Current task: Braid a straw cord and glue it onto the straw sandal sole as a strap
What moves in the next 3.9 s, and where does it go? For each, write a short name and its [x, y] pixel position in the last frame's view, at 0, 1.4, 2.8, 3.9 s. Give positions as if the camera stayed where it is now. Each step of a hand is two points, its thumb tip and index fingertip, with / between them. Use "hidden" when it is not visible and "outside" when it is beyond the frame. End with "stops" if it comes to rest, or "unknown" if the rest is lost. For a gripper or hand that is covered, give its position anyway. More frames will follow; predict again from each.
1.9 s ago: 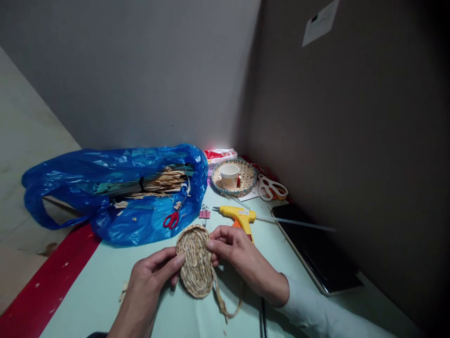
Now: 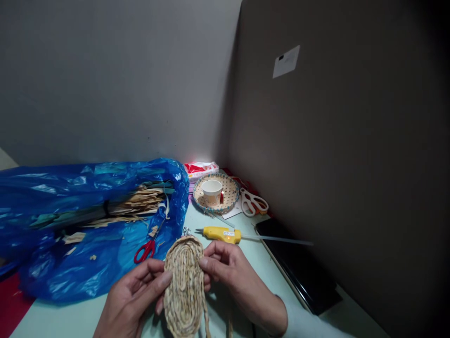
oval straw sandal sole: [184, 288] [179, 289] [150, 336] [153, 330]
short braided straw strap: [196, 242] [189, 254] [169, 279] [168, 301]
right hand: [196, 258]/[203, 265] [195, 270]/[201, 280] [186, 306]/[191, 319] [177, 309]/[181, 317]

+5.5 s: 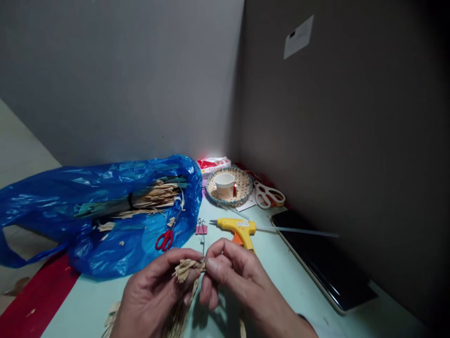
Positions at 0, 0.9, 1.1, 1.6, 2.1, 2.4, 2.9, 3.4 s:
short braided straw strap: [188, 269] [211, 258] [208, 257] [188, 282] [210, 266] [206, 266] [198, 256] [191, 248]
right hand: [204, 256]/[206, 273] [210, 254]/[217, 265] [208, 256]/[215, 267] [206, 264]/[212, 268] [208, 251]/[219, 262] [207, 251]/[220, 260] [221, 222]/[223, 237] [240, 247]/[255, 253]

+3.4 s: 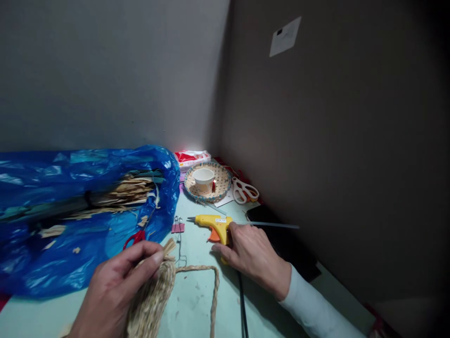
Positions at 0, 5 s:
yellow hot glue gun: [217, 225] [236, 240]
left hand: [168, 250]/[165, 256] [165, 239]/[162, 255]
right hand: [217, 244]/[230, 248] [223, 256]/[220, 269]

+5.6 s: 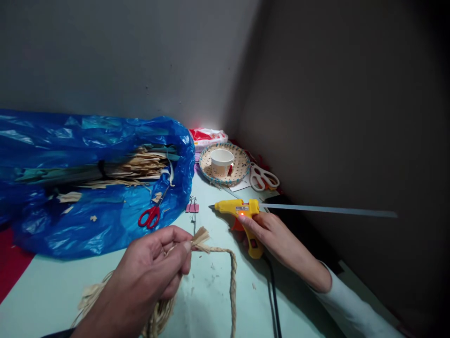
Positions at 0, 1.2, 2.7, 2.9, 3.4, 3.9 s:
short braided straw strap: [195, 240] [181, 253] [199, 252] [203, 251] [193, 236] [186, 225]
left hand: [200, 236]/[192, 256] [208, 249]/[194, 265] [200, 236]/[202, 248] [208, 242]/[200, 259] [192, 229]/[190, 241] [186, 224]/[185, 230]
right hand: [237, 214]/[242, 238] [207, 248]/[197, 255] [208, 252]/[213, 256] [208, 252]/[213, 258] [244, 220]/[252, 236] [248, 230]/[253, 235]

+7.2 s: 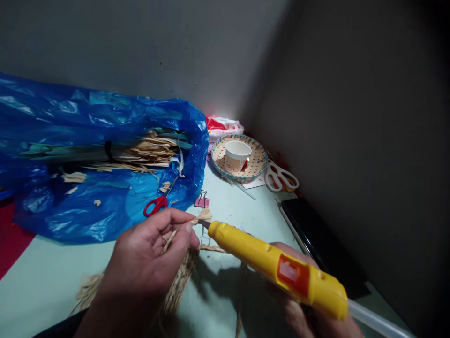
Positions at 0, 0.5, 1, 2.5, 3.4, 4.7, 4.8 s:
short braided straw strap: [198, 220] [197, 219] [194, 215] [207, 246] [213, 248] [203, 258] [210, 254]
left hand: [198, 223]/[199, 226] [197, 222]/[200, 226] [195, 217]/[192, 225] [215, 240]/[200, 262] [211, 247]/[215, 260] [218, 257]/[217, 253] [217, 251]/[214, 238]

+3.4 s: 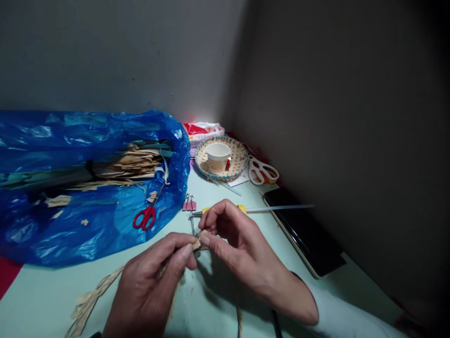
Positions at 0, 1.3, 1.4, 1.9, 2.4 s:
short braided straw strap: [195, 245] [188, 256] [194, 251] [202, 248] [202, 259]
left hand: [194, 245]/[199, 256] [202, 253]/[203, 250] [200, 247]/[200, 237] [202, 245]/[196, 271] [206, 253]/[201, 283]
right hand: [202, 236]/[207, 230] [206, 242]/[207, 256] [208, 239]/[210, 255] [212, 225]/[215, 249] [205, 252]/[220, 275]

